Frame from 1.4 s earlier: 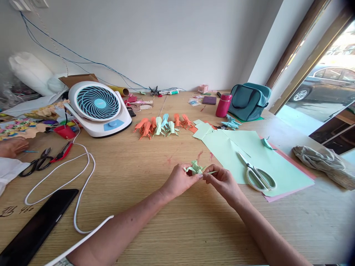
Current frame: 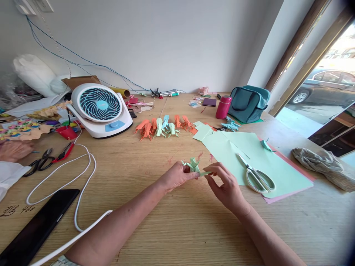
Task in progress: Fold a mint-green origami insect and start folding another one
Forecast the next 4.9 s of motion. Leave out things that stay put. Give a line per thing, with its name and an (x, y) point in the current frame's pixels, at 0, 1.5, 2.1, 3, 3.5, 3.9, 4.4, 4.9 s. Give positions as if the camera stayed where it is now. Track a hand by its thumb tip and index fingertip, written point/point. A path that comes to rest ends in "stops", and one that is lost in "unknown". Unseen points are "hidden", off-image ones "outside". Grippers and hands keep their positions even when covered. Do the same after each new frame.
mint-green origami insect: (195, 168) (202, 178) (198, 177) (198, 181) (198, 183) (197, 184) stops
left hand: (203, 175)/(197, 178) (196, 175)/(207, 167) (199, 171)/(200, 175) (203, 172)/(203, 176) stops

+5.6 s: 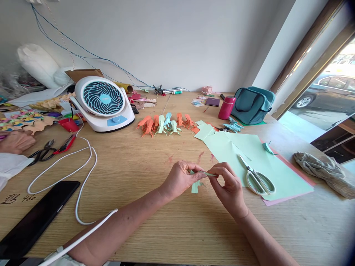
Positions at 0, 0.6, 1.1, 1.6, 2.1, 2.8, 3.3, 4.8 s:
mint-green origami insect: (196, 183) (205, 172) (205, 183) (205, 186) (204, 186) (200, 181) stops
left hand: (208, 174)/(207, 175) (204, 171)/(207, 171) (205, 183)/(205, 183) (205, 186)/(208, 187) (205, 187)/(206, 186) (204, 182)/(203, 183) (204, 182)/(203, 181) (204, 179)/(202, 180)
right hand: (211, 175)/(209, 176) (213, 174)/(208, 176) (206, 183)/(206, 186) (205, 186)/(208, 190) (204, 185)/(205, 190) (204, 181)/(206, 187) (205, 180)/(205, 185) (203, 178)/(204, 183)

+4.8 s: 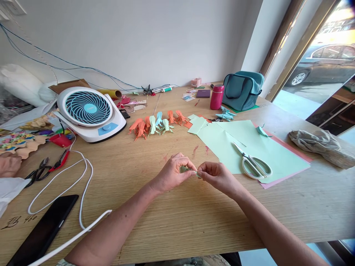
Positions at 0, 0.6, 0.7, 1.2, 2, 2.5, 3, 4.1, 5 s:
right hand: (197, 173)/(199, 177) (197, 173)/(200, 180) (197, 174)/(200, 180) (197, 173)/(199, 177) (201, 169)/(203, 167) (200, 170)/(201, 164) (201, 171)/(204, 168) stops

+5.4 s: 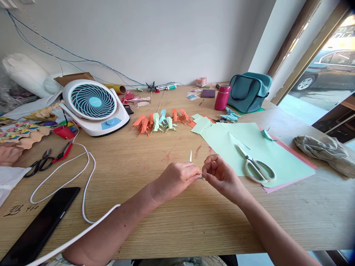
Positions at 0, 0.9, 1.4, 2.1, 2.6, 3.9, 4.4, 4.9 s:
left hand: (201, 177)/(199, 179) (200, 173)/(202, 176) (198, 171)/(201, 176) (202, 173)/(202, 176) (202, 172)/(204, 175) (202, 171)/(202, 173) (204, 173)/(204, 174) (204, 174)/(204, 175)
right hand: (203, 173)/(206, 166) (205, 172)/(205, 163) (204, 170)/(204, 161) (205, 169)/(205, 161) (206, 169)/(206, 163) (207, 170)/(208, 171) (210, 171)/(207, 173) (210, 172)/(206, 175)

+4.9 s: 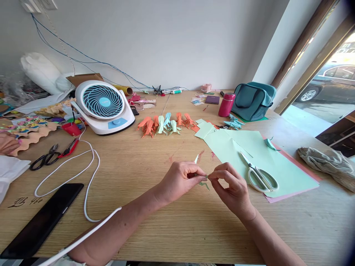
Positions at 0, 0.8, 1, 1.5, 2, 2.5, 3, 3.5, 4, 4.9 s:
mint-green origami insect: (203, 180) (205, 181) (205, 181) (203, 179) (203, 179) (204, 179) (202, 180) (202, 180) (195, 175) (203, 172)
left hand: (208, 178)/(208, 180) (207, 178)/(208, 180) (207, 177)/(207, 179) (203, 176)/(203, 180) (203, 175)/(202, 179) (202, 177)/(201, 181) (202, 175)/(200, 180) (206, 177)/(199, 183) (202, 170)/(201, 175) (188, 152)/(193, 151)
right hand: (214, 177)/(210, 179) (213, 176)/(211, 180) (213, 176)/(210, 180) (212, 176)/(209, 180) (210, 177)/(208, 179) (211, 178)/(209, 177) (208, 178)/(208, 179) (210, 177)/(212, 182) (201, 182)/(203, 176) (210, 175)/(205, 175)

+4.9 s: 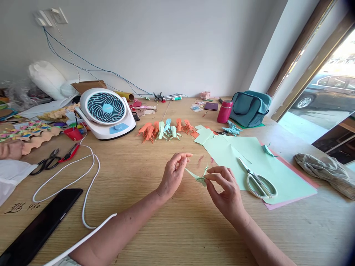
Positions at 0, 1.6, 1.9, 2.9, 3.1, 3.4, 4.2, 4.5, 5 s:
left hand: (188, 158)/(193, 157) (196, 174)/(205, 162) (199, 177)/(203, 174) (196, 174)/(204, 175) (195, 175)/(203, 176) (195, 174)/(203, 176) (195, 174)/(200, 177) (197, 178)/(201, 181) (199, 178)/(202, 181)

